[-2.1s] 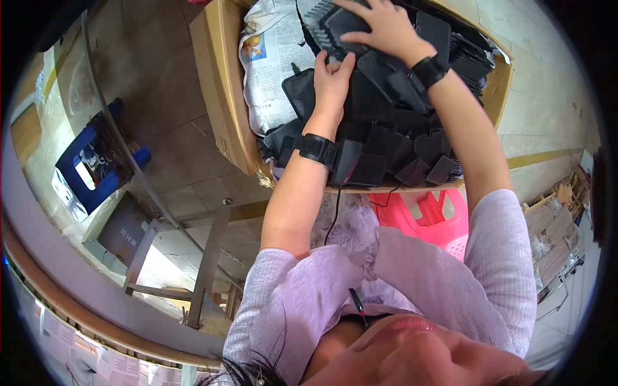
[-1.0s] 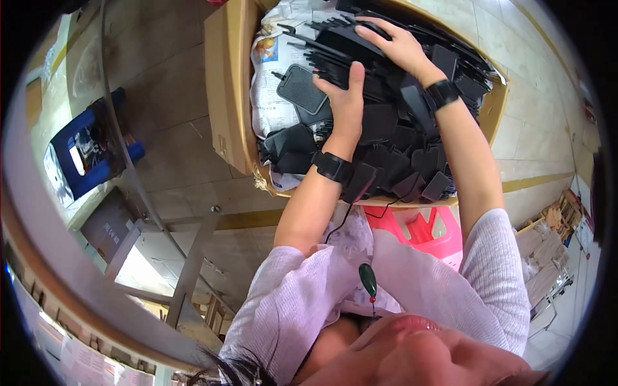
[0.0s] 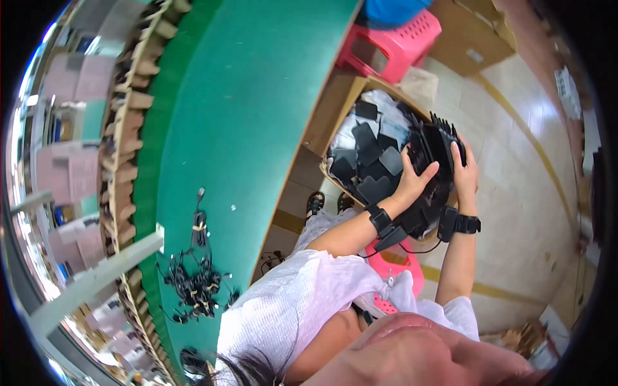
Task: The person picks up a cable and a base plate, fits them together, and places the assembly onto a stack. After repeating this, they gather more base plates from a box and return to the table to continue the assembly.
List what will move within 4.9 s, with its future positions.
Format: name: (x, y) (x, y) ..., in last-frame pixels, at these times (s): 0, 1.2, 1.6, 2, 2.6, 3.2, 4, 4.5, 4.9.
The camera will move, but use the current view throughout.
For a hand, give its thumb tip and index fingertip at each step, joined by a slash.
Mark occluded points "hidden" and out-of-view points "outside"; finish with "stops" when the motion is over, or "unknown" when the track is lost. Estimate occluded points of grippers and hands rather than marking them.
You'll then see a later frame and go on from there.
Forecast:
stack of black square plates: (432, 154) (231, 153) (220, 157) (209, 189) stops
black square plate: hidden (232, 91) (222, 51) (163, 74) (141, 71) (148, 48) (155, 29) hidden hidden
black square plate: hidden hidden (117, 87) (117, 87) (117, 87) (117, 87) (117, 87) (124, 140) (120, 152)
left hand: (436, 166)/(409, 143) (213, 195)/(197, 198) (174, 180)/(155, 177) (161, 86)/(171, 81) (127, 110)/(117, 99) (177, 156)/(172, 142) (206, 267)/(201, 261) (206, 256)/(203, 249) (197, 248)/(193, 242)
right hand: (454, 145)/(458, 136) (217, 84)/(223, 82) (206, 41)/(215, 40) (164, 50)/(165, 52) (155, 49)/(153, 51) unknown

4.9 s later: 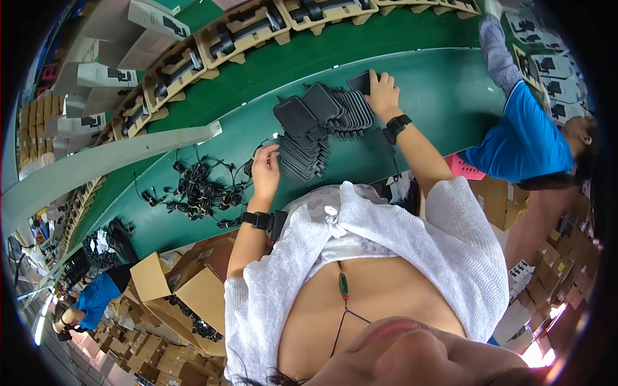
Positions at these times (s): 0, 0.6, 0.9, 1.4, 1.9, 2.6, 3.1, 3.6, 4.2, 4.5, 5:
black square plate: (363, 83) (358, 98) (361, 30) outside outside hidden hidden hidden hidden hidden hidden
bundled black cable: hidden hidden hidden hidden (179, 168) (177, 185) (201, 162) (258, 156) outside outside hidden
left hand: (273, 154)/(276, 147) (294, 88)/(277, 70) (311, 105)/(300, 87) (310, 132)/(302, 114) (187, 168)/(183, 165) (182, 184)/(173, 183) (190, 182)/(203, 164) (290, 168)/(296, 173) (311, 134)/(312, 131) (290, 145)/(292, 142) (279, 153)/(281, 150)
right hand: (366, 99)/(375, 73) (378, 102)/(377, 83) (381, 34)/(383, 36) outside (365, 3)/outside (237, 161)/(229, 153) (211, 171)/(207, 150) (280, 184)/(259, 162) outside outside outside

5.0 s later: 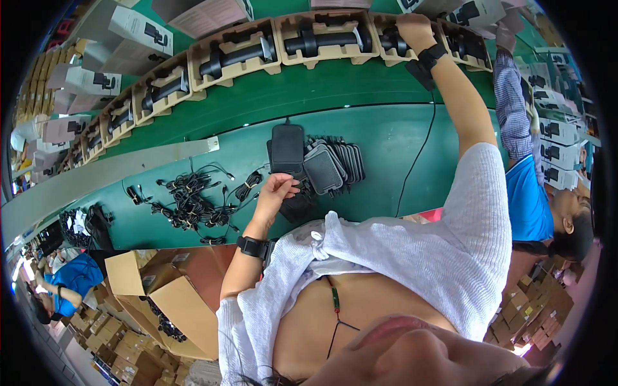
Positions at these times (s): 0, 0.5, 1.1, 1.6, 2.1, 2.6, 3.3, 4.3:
black square plate: (287, 145) (287, 145) (287, 145) (281, 146) (286, 151) (369, 34) hidden hidden
bundled black cable: (248, 185) (248, 185) (248, 185) (248, 185) (248, 185) (248, 185) (241, 181) (273, 193)
left hand: (289, 181)/(291, 178) (290, 180)/(292, 177) (276, 181)/(279, 178) (283, 146)/(264, 134) (272, 157)/(255, 144) (234, 192)/(223, 182) (248, 184)/(240, 175) (271, 194)/(282, 193)
right hand: (396, 22)/(403, 24) (372, 21)/(378, 19) (385, 27)/(385, 22) (374, 48)/(374, 38) (297, 134)/(288, 124) (380, 28)/(386, 21) (279, 149)/(275, 139) (299, 183)/(288, 168)

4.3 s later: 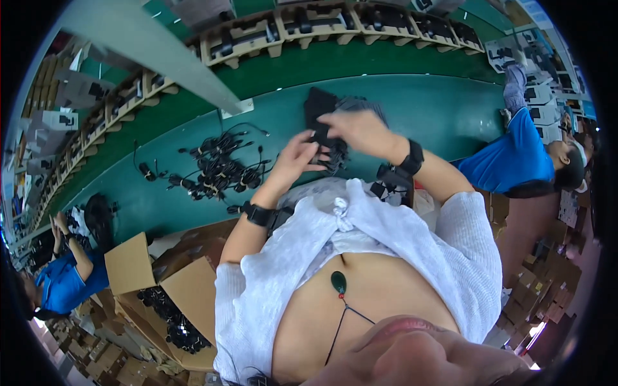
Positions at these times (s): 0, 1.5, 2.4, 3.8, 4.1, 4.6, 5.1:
bundled black cable: hidden hidden (233, 183) (278, 147) (287, 154) (280, 153) (275, 143)
black square plate: (321, 104) (321, 104) (321, 104) (317, 109) (315, 107) (338, 98) (369, 40)
left hand: (310, 145)/(318, 148) (284, 196)/(285, 189) (237, 187)/(231, 178) (284, 153)/(272, 149) (290, 160)/(280, 154) (288, 159)/(278, 159) (283, 147)/(274, 146)
right hand: (339, 131)/(328, 118) (378, 16)/(378, 13) (317, 118)/(320, 90) (301, 102)/(315, 85) (295, 98)/(312, 83) (328, 98)/(328, 87) (373, 40)/(372, 34)

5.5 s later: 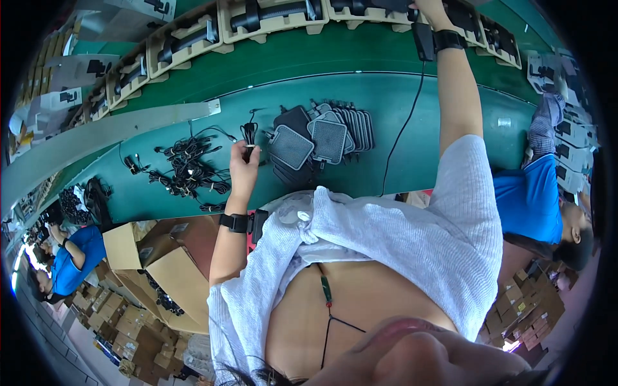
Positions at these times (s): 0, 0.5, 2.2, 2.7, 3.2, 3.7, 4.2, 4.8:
bundled black cable: (249, 139) (248, 142) (330, 91) (317, 98) (398, 1) hidden hidden hidden
black square plate: (291, 147) (291, 147) (291, 147) (291, 147) (291, 147) (291, 147) (292, 149) (298, 135)
left hand: (255, 148)/(246, 143) (259, 148)/(251, 139) (311, 126)/(328, 141) (305, 135)/(306, 127) (272, 163)/(275, 158) (267, 161)/(263, 153) (280, 141)/(268, 137) (284, 112)/(293, 117)
right hand: outside outside (341, 74)/(316, 71) (322, 101)/(322, 72) outside outside outside/(397, 0) (307, 115)/(290, 97)

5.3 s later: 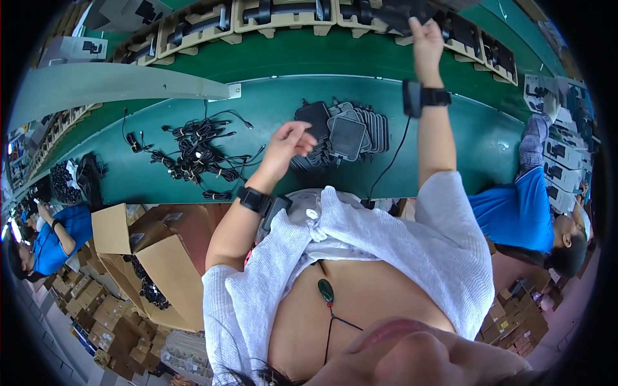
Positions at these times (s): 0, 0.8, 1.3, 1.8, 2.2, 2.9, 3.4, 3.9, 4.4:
bundled black cable: hidden (202, 159) (237, 136) (272, 135) (311, 121) (404, 9) hidden hidden hidden
left hand: (301, 125)/(310, 127) (210, 157)/(206, 148) (244, 139)/(234, 131) (284, 139)/(267, 116) (309, 134)/(307, 113) (277, 151)/(274, 131) (270, 158)/(267, 141) (273, 158)/(271, 147) (311, 119)/(302, 111)
right hand: (410, 20)/(416, 29) (397, 20)/(413, 13) (270, 131)/(259, 114) (291, 100)/(280, 90) (313, 134)/(298, 102) (403, 7)/(408, 4) (392, 2)/outside (400, 14)/(408, 4) (409, 19)/(418, 23)

